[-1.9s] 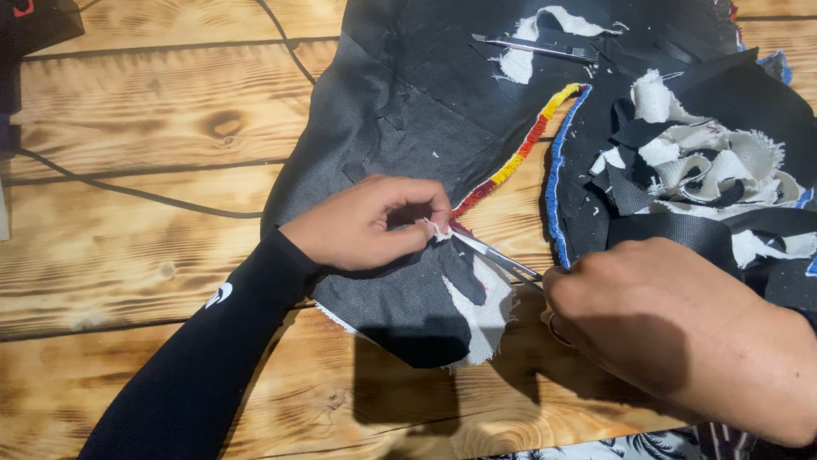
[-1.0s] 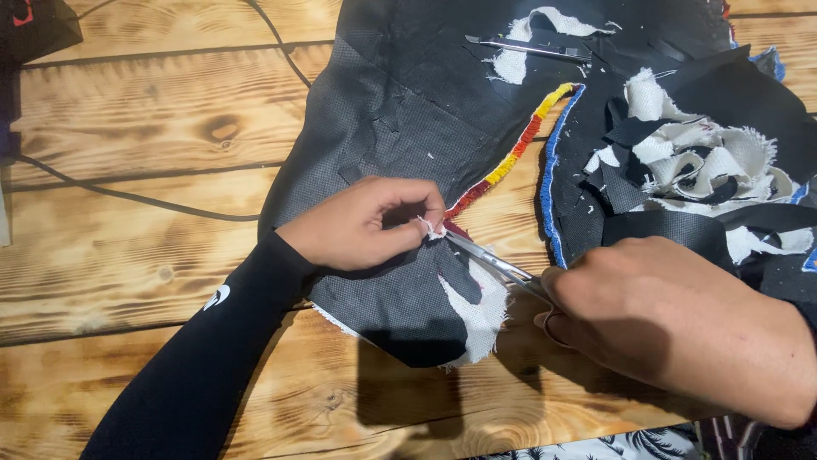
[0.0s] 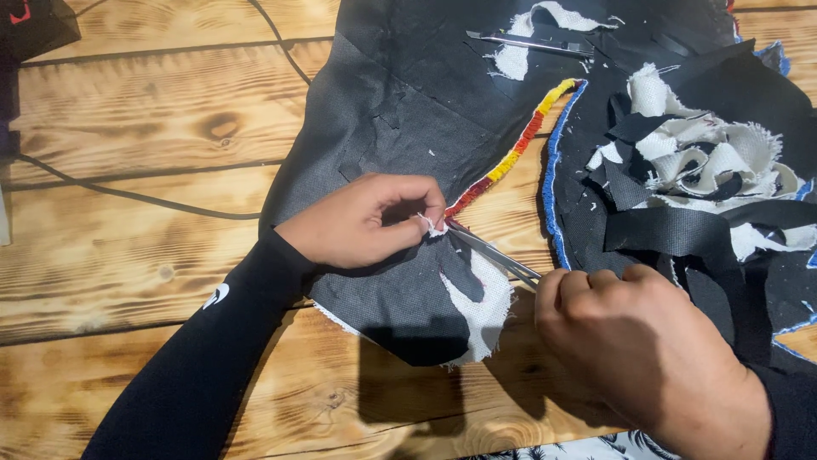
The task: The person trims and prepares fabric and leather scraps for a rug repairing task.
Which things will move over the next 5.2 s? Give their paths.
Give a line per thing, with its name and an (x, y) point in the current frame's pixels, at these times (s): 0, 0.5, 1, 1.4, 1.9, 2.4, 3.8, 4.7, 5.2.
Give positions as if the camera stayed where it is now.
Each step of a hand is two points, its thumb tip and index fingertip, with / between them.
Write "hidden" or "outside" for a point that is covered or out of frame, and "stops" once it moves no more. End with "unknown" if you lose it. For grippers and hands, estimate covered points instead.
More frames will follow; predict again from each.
small metal scissors: (509, 264) (509, 264) (509, 269) (507, 265) (504, 267) (503, 274) (497, 266) (499, 264) (494, 272)
left hand: (431, 227)/(428, 229) (431, 227)/(428, 229) (430, 228)/(427, 230) (433, 231)/(429, 232) (430, 231)/(429, 233) (421, 230)/(425, 230) (422, 222)/(424, 226) (415, 218)/(417, 221) (421, 236)/(432, 220)
right hand: (571, 344)/(592, 308) (573, 325)/(588, 300) (579, 363)/(577, 297) (572, 348)/(581, 302) (564, 331)/(563, 303) (576, 359)/(551, 302) (572, 353)/(556, 305) (554, 341)/(544, 290) (526, 370)/(529, 323)

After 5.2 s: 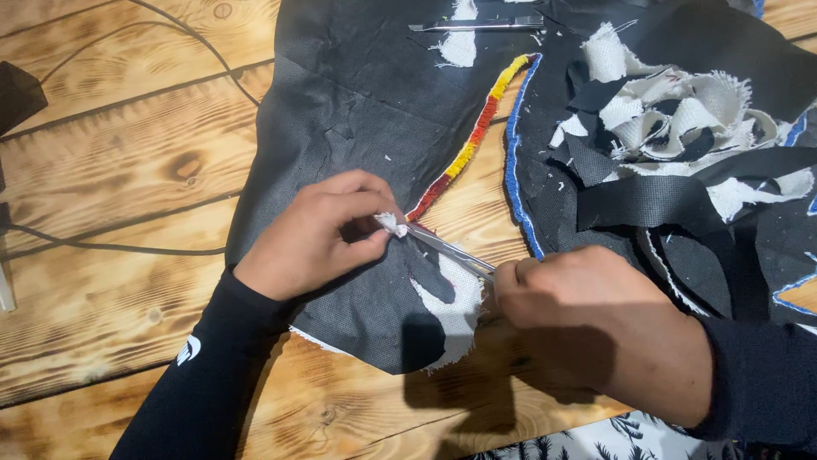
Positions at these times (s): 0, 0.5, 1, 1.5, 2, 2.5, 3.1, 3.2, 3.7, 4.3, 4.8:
left hand: (386, 236)/(396, 218) (383, 243)/(384, 228) (381, 249)/(385, 233) (383, 247)/(386, 230) (380, 247)/(383, 230) stops
right hand: (513, 361)/(514, 311) (512, 339)/(526, 311) (525, 329)/(540, 323) (513, 337)/(505, 329) (521, 331)/(511, 299) (510, 339)/(509, 335) (507, 346)/(512, 322) (507, 344)/(510, 320) (524, 341)/(510, 307) (514, 336)/(511, 304) (520, 327)/(512, 288)

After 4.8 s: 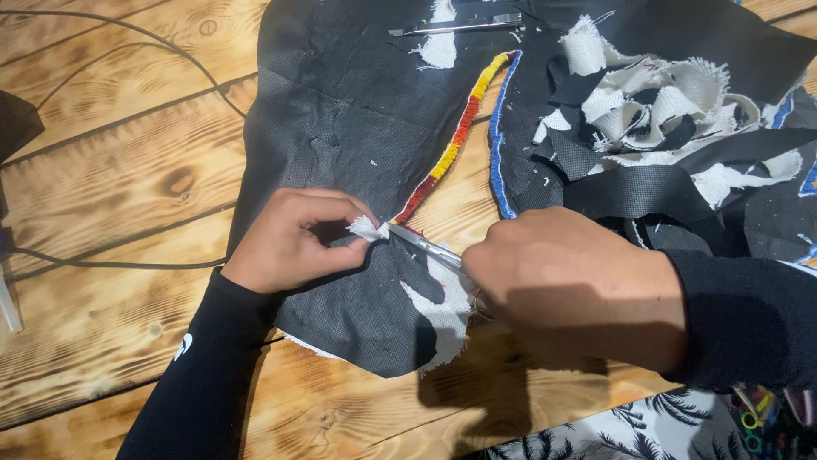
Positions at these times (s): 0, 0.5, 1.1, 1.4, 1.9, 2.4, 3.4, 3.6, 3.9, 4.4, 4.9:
small metal scissors: (449, 259) (454, 257) (454, 257) (457, 256) (453, 251) (448, 242) (465, 246) (467, 241) (470, 245) (468, 251) (469, 252)
small white fabric scrap: (368, 229) (364, 227) (364, 210) (370, 197) (377, 190) (379, 190) (381, 165) stops
left hand: (365, 244)/(368, 230) (362, 244)/(363, 229) (363, 233)/(363, 215) (369, 221)/(357, 218) (376, 213)/(360, 209) (377, 211)/(363, 206) (400, 254)/(391, 208) stops
right hand: (511, 323)/(501, 284) (482, 304)/(524, 286) (484, 304)/(523, 277) (490, 302)/(514, 270) (487, 291)/(511, 266) (505, 283)/(500, 256) (510, 282)/(546, 243) (512, 276)/(537, 246) (497, 291)/(523, 284) (495, 292)/(544, 283) (495, 298)/(551, 277)

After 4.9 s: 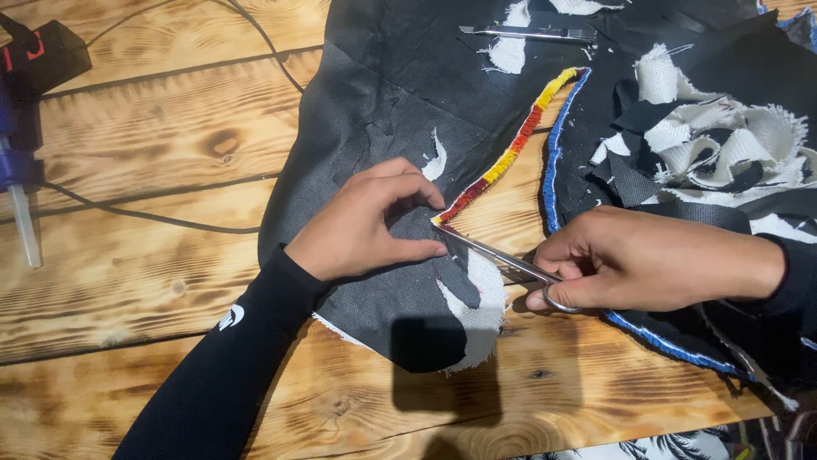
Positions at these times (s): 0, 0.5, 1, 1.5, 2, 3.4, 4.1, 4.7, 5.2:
left hand: (444, 256)/(437, 209) (445, 254)/(438, 209) (443, 254)/(436, 209) (443, 255)/(438, 208) (442, 253)/(435, 208) (441, 255)/(434, 207) (439, 255)/(432, 209) (427, 237)/(436, 210) (426, 228)/(426, 219)
right hand: (532, 309)/(590, 297) (530, 311)/(592, 301) (532, 306)/(570, 309) (516, 309)/(580, 296) (534, 306)/(556, 299) (522, 311)/(543, 297) (518, 310)/(529, 297) (516, 316)/(567, 317) (530, 315)/(537, 292)

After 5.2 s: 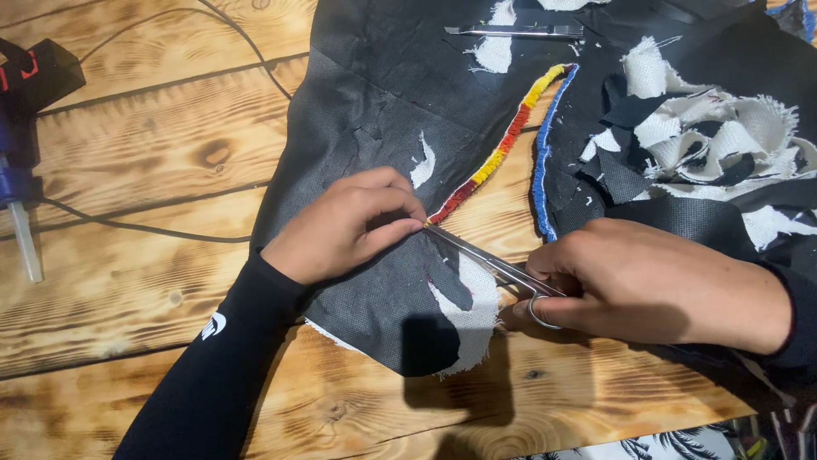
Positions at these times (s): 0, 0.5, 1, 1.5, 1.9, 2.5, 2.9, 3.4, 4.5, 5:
small metal scissors: (498, 266) (495, 267) (494, 264) (494, 264) (494, 264) (492, 264) (492, 260) (492, 262) (494, 245) (497, 248)
left hand: (418, 228)/(419, 219) (416, 229)/(412, 219) (413, 229)/(407, 219) stops
right hand: (526, 315)/(534, 291) (523, 319)/(544, 296) (523, 314)/(557, 295) (522, 311)/(547, 296) (522, 316)/(542, 293) (524, 305)/(547, 293) (522, 308)/(545, 296) (521, 305)/(547, 295) (563, 294)/(568, 268) (534, 291)/(563, 267)

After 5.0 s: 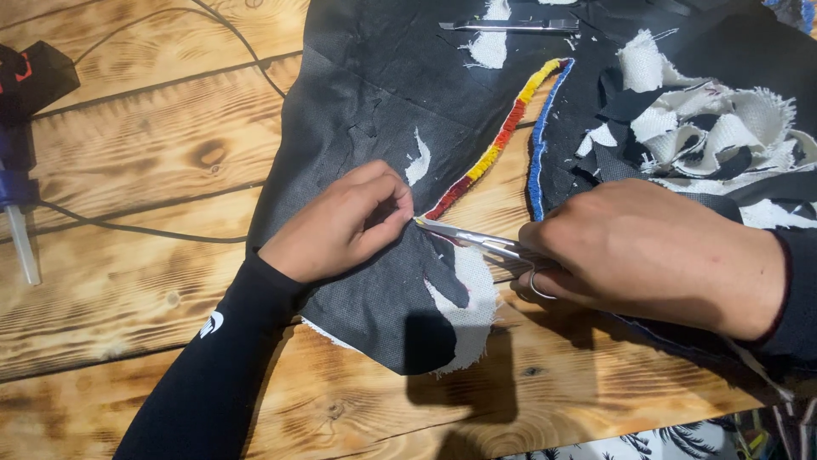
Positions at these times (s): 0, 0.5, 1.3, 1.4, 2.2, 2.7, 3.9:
small metal scissors: (494, 245) (493, 243) (496, 246) (494, 242) (493, 230) (490, 233) (544, 250)
left hand: (405, 221)/(402, 212) (407, 218)/(402, 209) (410, 230)/(405, 220) (408, 229)/(403, 217) (407, 226)/(410, 206) (406, 225)/(413, 198) (417, 208)/(423, 193)
right hand: (531, 288)/(560, 263) (564, 269)/(562, 254) (536, 289)/(554, 262) (555, 287)/(559, 258) (564, 260)/(539, 235) (529, 275)/(547, 248) (587, 314)/(607, 310)

